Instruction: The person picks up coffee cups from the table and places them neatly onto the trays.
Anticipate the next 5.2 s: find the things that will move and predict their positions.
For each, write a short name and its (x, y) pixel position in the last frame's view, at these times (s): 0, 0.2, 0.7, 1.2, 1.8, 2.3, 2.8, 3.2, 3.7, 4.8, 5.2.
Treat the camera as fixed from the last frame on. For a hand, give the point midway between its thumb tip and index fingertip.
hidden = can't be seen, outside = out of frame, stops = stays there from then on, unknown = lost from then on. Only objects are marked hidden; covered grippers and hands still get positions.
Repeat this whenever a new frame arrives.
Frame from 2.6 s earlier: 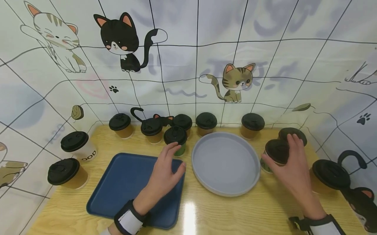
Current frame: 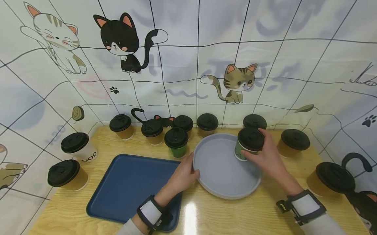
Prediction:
green coffee cup with black lid: (249, 144) (248, 144) (248, 143) (241, 138) (236, 136) stops
brown coffee cup with black lid: (330, 179) (330, 179) (330, 179) (330, 179) (330, 179) (330, 179) (327, 179) (327, 178) (327, 179) (302, 158) (272, 154)
right hand: (254, 140) (253, 141) (259, 141) (281, 143) (340, 155) (340, 167) (335, 172) (334, 172) (334, 173) (307, 152) (277, 148)

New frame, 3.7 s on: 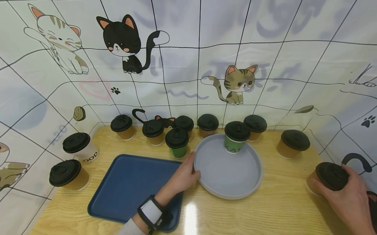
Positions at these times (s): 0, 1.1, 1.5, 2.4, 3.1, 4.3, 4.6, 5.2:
brown coffee cup with black lid: (327, 179) (302, 158) (272, 154) (253, 157) (253, 157) (245, 144) stops
right hand: (334, 173) (307, 152) (277, 148) (255, 153) (256, 154) (313, 140) (312, 135) (300, 138)

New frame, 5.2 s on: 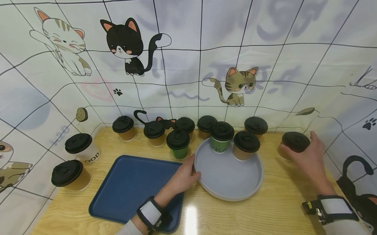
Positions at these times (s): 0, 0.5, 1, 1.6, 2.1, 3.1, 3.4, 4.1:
brown coffee cup with black lid: (293, 145) (293, 145) (295, 145) (298, 148) (294, 152) (267, 162) (259, 166) (253, 168)
right hand: (301, 139) (299, 141) (299, 141) (305, 144) (300, 148) (272, 160) (262, 164) (256, 166)

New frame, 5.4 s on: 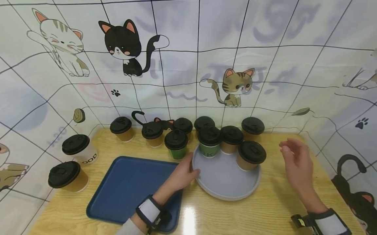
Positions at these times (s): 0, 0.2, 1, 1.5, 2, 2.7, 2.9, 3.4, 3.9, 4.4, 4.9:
green coffee cup with black lid: (210, 141) (208, 142) (204, 149) stops
brown coffee cup with black lid: (231, 139) (230, 139) (221, 138) stops
brown coffee cup with black lid: (250, 155) (250, 155) (243, 145) stops
brown coffee cup with black lid: (252, 129) (252, 129) (252, 129) (252, 127) (252, 127) (268, 132) (271, 135) (278, 142) (279, 149) (266, 157) (255, 164)
right hand: (289, 144) (288, 138) (261, 125) (257, 125) (257, 125) (272, 128) (276, 131) (284, 138) (284, 146) (271, 155) (259, 163)

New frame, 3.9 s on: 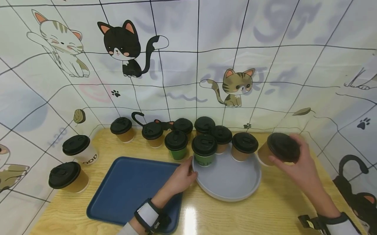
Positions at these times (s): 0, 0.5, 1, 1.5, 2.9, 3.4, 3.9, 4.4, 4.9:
green coffee cup with black lid: (204, 149) (204, 149) (204, 149) (204, 149) (203, 154) (209, 167) stops
brown coffee cup with black lid: (221, 138) (221, 138) (221, 138) (221, 138) (217, 139) (204, 145) stops
brown coffee cup with black lid: (244, 146) (244, 146) (244, 146) (244, 146) (239, 142) (224, 138) stops
brown coffee cup with black lid: (279, 149) (266, 158) (255, 165) (252, 167) (252, 164) (246, 150) stops
left hand: (197, 164) (196, 163) (196, 163) (196, 163) (193, 162) (197, 162) (192, 164) (172, 152) (176, 148)
right hand: (284, 147) (271, 156) (259, 163) (255, 165) (284, 152) (281, 148) stops

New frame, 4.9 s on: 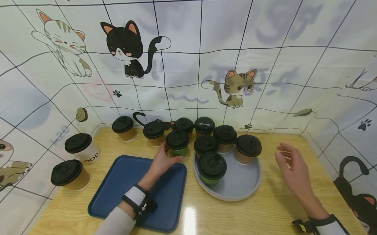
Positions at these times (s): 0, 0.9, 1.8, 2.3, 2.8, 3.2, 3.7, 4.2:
green coffee cup with black lid: (177, 144) (177, 141) (196, 137) (234, 168) (258, 216) (254, 220) stops
left hand: (178, 148) (179, 146) (200, 144) (237, 176) (258, 220) (256, 223) (252, 223) (208, 201)
right hand: (281, 149) (284, 151) (284, 151) (296, 151) (304, 154) (307, 159) (299, 167) (274, 197)

